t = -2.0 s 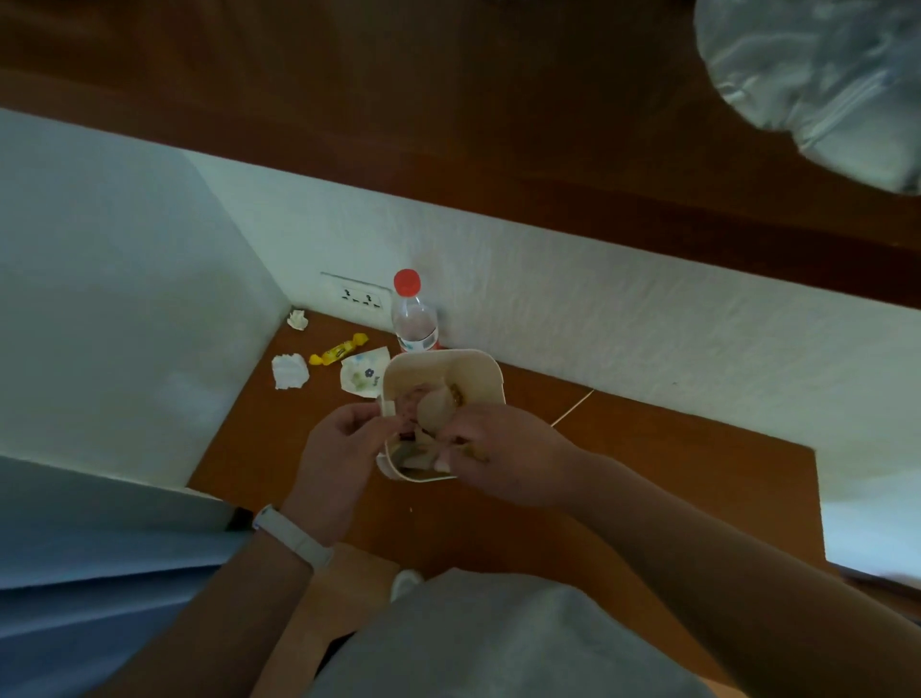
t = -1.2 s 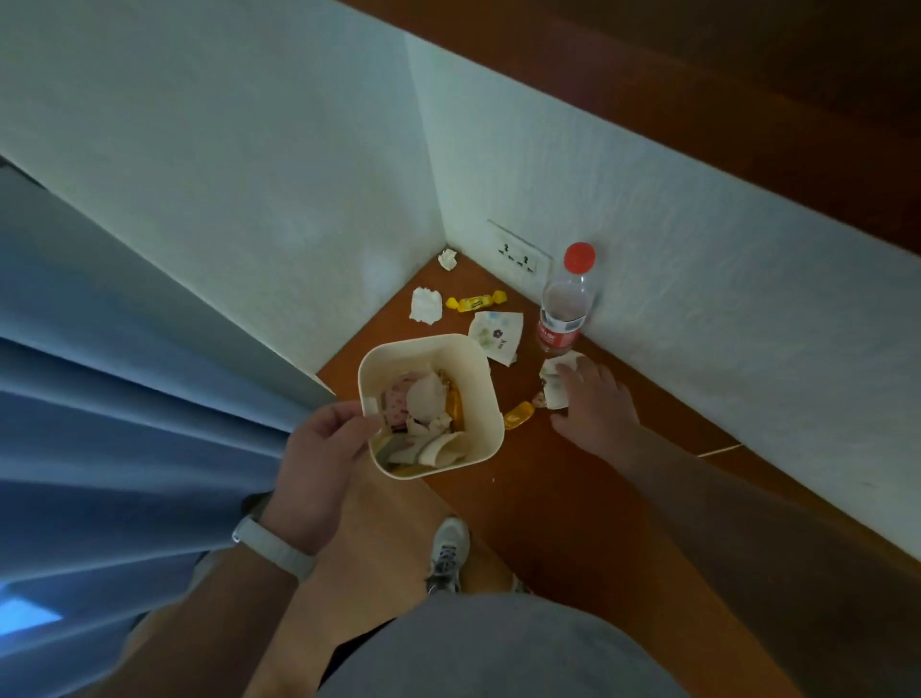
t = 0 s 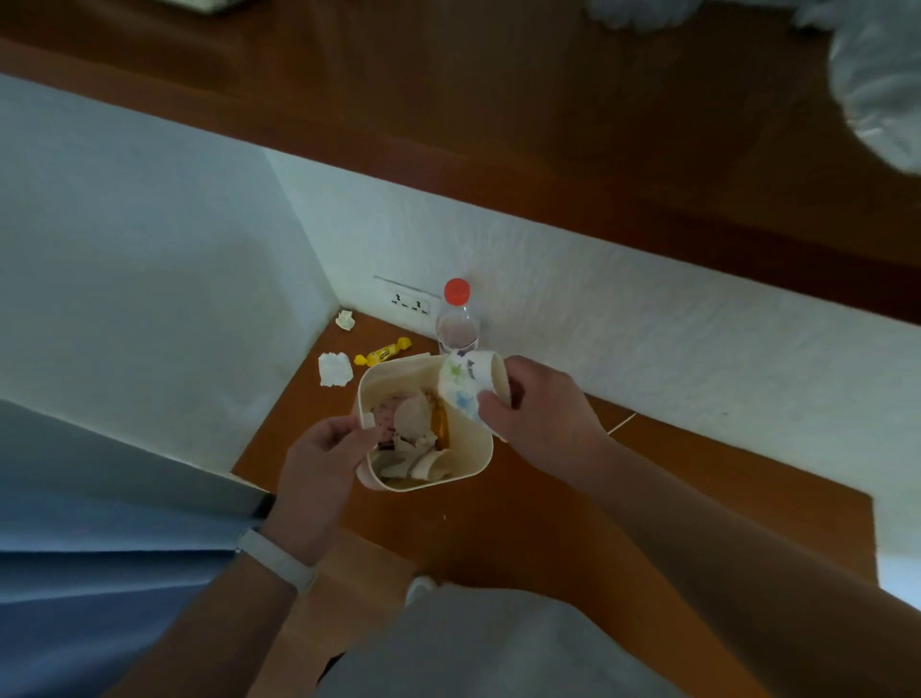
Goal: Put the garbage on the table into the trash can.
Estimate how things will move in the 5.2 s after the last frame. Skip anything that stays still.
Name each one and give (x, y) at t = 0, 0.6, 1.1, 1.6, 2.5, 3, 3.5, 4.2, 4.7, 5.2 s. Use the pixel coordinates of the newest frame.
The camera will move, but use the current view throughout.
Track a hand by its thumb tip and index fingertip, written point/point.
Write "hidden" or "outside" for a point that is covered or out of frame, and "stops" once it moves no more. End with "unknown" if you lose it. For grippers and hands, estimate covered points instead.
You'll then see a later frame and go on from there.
small cream trash can: (423, 422) (389, 429) (318, 451) (306, 461) (374, 419) (337, 412) (291, 433) (290, 431) (289, 424) (278, 440)
crushed floral paper cup: (473, 384) (311, 417) (311, 417) (311, 417) (311, 417) (311, 417) (311, 417) (311, 417) (311, 417) hidden
orange candy wrapper: hidden hidden (441, 447) (434, 437) (361, 435) (255, 444) stops
flattened floral paper cup: (408, 375) (408, 375) (408, 375) (408, 375) (408, 375) (408, 375) (408, 375) (407, 362) (324, 333) (281, 421)
left hand: (375, 428)/(376, 426) (343, 438)/(342, 433) (266, 474)/(274, 472) (252, 489)/(260, 486) (334, 426)/(337, 421) (295, 418)/(297, 420) (244, 453)/(252, 451) (238, 456)/(247, 450) (237, 443)/(242, 439) (235, 446)/(237, 443)
right hand: (482, 393)/(494, 399) (427, 410)/(441, 385) (444, 449)/(434, 417) (440, 444)/(446, 440) (370, 441)/(354, 425) (431, 404)/(433, 401) (411, 418)/(409, 387) (409, 384)/(406, 369) (347, 333)/(351, 330) (290, 408)/(306, 384)

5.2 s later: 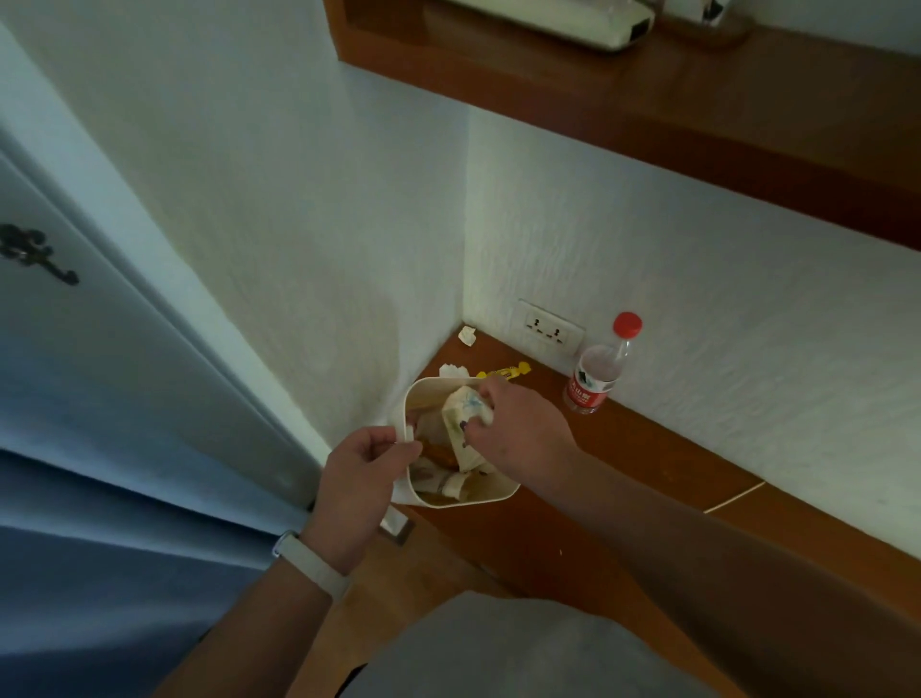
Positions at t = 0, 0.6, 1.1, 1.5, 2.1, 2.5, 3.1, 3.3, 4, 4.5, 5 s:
small cream trash can: (452, 442) (450, 429) (430, 433) (431, 446) (437, 457) (427, 461) (409, 429) (414, 425) (417, 439) (432, 434) (434, 429)
flattened floral paper cup: (466, 423) (441, 402) stops
large crumpled white tissue: (520, 446) (520, 446) (516, 440) (512, 471) (462, 441) (457, 455) (434, 445) (434, 445) (434, 445) (434, 445) hidden
yellow candy wrapper: (504, 373) (504, 373) (504, 373) (504, 373) (504, 373) (504, 373) (488, 375) (488, 375) (512, 387) (503, 439) (491, 460)
left hand: (413, 440)/(412, 437) (409, 427)/(409, 429) (387, 442)/(388, 447) (385, 459)/(391, 462) (399, 460)/(400, 459) (394, 463)/(395, 464) (373, 446)/(372, 449) (374, 445)/(373, 447) (373, 450)/(376, 454) (393, 440)/(395, 442) (397, 435)/(397, 437)
right hand: (468, 412)/(479, 392) (511, 396)/(517, 400) (512, 472)/(505, 437) (525, 464)/(521, 468) (476, 433)/(466, 425) (440, 460)/(431, 437) (494, 395)/(491, 365) (502, 400)/(497, 373) (515, 398)/(513, 391) (511, 443)/(499, 435) (500, 431)/(495, 427)

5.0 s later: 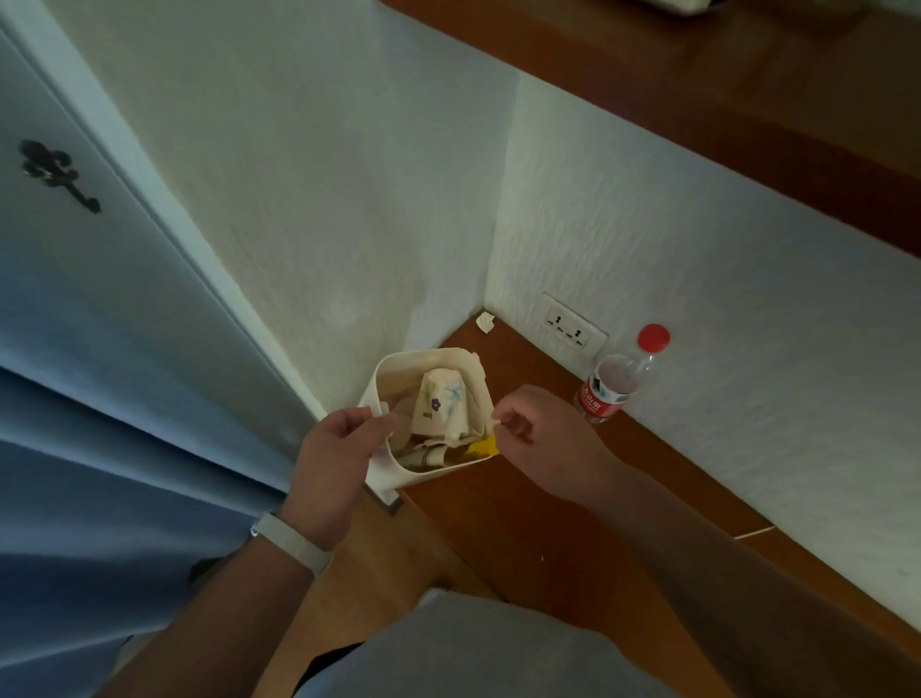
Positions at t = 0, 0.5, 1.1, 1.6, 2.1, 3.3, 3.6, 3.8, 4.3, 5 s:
small cream trash can: (429, 414) (418, 422) (402, 440) (422, 440) (445, 427) (439, 376) (441, 378) (447, 375) (474, 388) (583, 445)
white tissue piece: (466, 364) (466, 364) (470, 403) (504, 382) (447, 420) hidden hidden hidden hidden hidden
small white paper wad: (485, 321) (485, 321) (485, 321) (485, 321) (485, 321) (488, 338) (489, 342) (515, 315) (498, 394) hidden
left hand: (390, 415)/(391, 416) (373, 435)/(377, 435) (362, 457)/(359, 458) (374, 452)/(379, 452) (407, 428)/(409, 428) (396, 380)/(404, 396) (403, 385)/(404, 396) (408, 383)/(410, 394) (451, 383)/(449, 396) (540, 430)/(533, 444)
right hand: (496, 428)/(493, 423) (488, 389)/(486, 362) (486, 404)/(473, 398) (505, 387)/(502, 386) (457, 418)/(444, 409) (479, 339)/(476, 318) (489, 347)/(490, 345) (504, 319)/(505, 316) (486, 394)/(474, 385) (730, 500)/(717, 491)

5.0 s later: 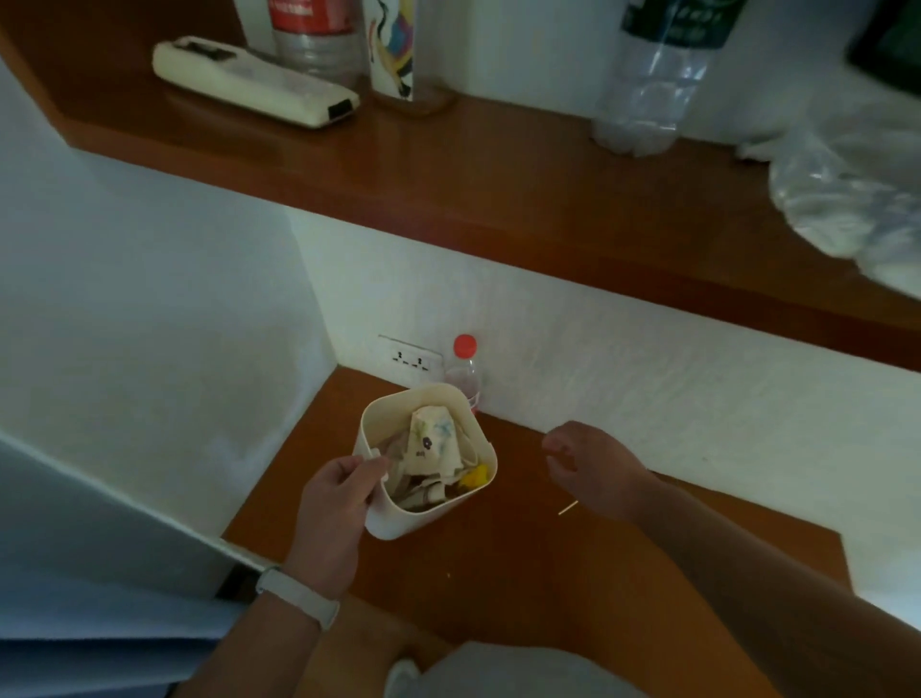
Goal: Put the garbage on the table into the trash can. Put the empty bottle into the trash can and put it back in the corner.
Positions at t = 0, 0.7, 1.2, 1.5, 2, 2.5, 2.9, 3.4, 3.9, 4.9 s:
small cream trash can: (424, 456) (490, 487) (509, 507) (518, 513) (524, 497) (513, 505) (494, 515) (463, 498) (456, 470) (370, 465)
thin wooden stick: (570, 505) (594, 487) (621, 520) (594, 513) (673, 440) (613, 483) (586, 493) (557, 475) (523, 466) (408, 451)
left hand: (381, 458)/(383, 472) (447, 493)/(451, 503) (466, 519)/(467, 531) (475, 521)/(480, 530) (480, 504)/(486, 514) (470, 510)/(477, 520) (450, 524)/(457, 532) (416, 510)/(421, 516) (413, 480)/(420, 488) (327, 478)/(332, 493)
right hand: (550, 455)/(544, 451) (591, 511)/(575, 487) (602, 516)/(591, 510) (607, 517)/(598, 514) (670, 435)/(675, 436) (606, 492)/(611, 490) (580, 498)/(590, 505) (547, 464)/(548, 462) (521, 467)/(511, 464) (437, 385)/(465, 339)

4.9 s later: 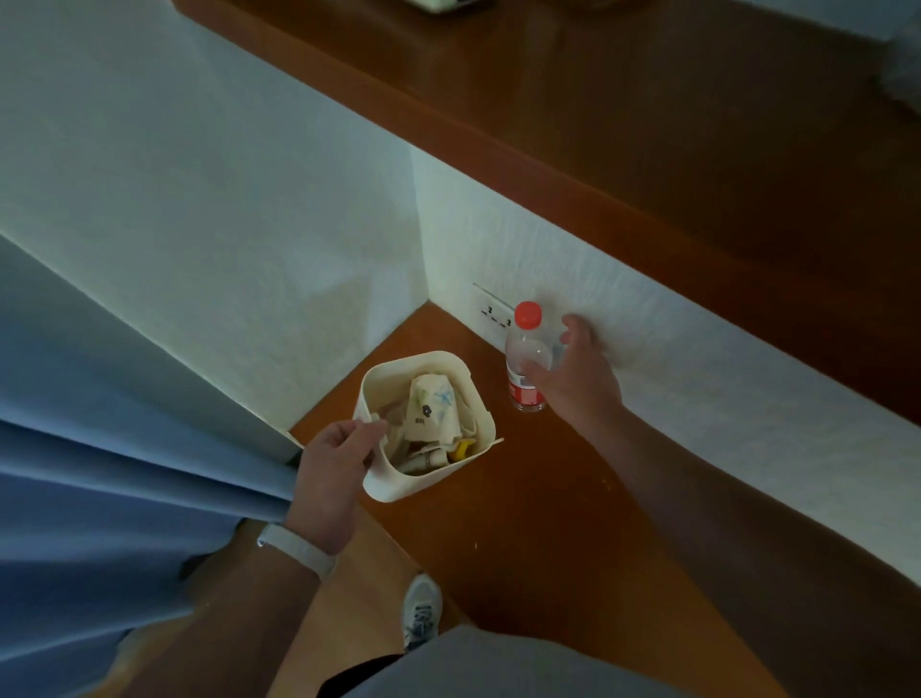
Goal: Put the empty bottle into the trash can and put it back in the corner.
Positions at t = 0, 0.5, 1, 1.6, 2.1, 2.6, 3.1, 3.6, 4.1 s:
small cream trash can: (424, 423) (412, 417) (388, 410) (374, 405) (424, 423) (417, 425) (409, 375) (407, 350) (411, 308)
empty red-capped plastic bottle: (528, 360) (459, 344) (454, 346) (483, 360) (446, 405) (432, 358) stops
left hand: (379, 423)/(382, 437) (365, 421)/(370, 434) (347, 411)/(349, 428) (335, 398)/(336, 415) (387, 420)/(393, 434) (369, 418)/(379, 432) (378, 389)/(385, 394) (388, 368)/(367, 350) (391, 325)/(369, 304)
right hand: (519, 358)/(566, 314) (471, 386)/(493, 350) (464, 399)/(483, 362) (523, 425)/(525, 355) (439, 462)/(441, 385) (481, 433)/(510, 369) (427, 434)/(464, 377) (415, 393)/(455, 326) (418, 346)/(461, 289)

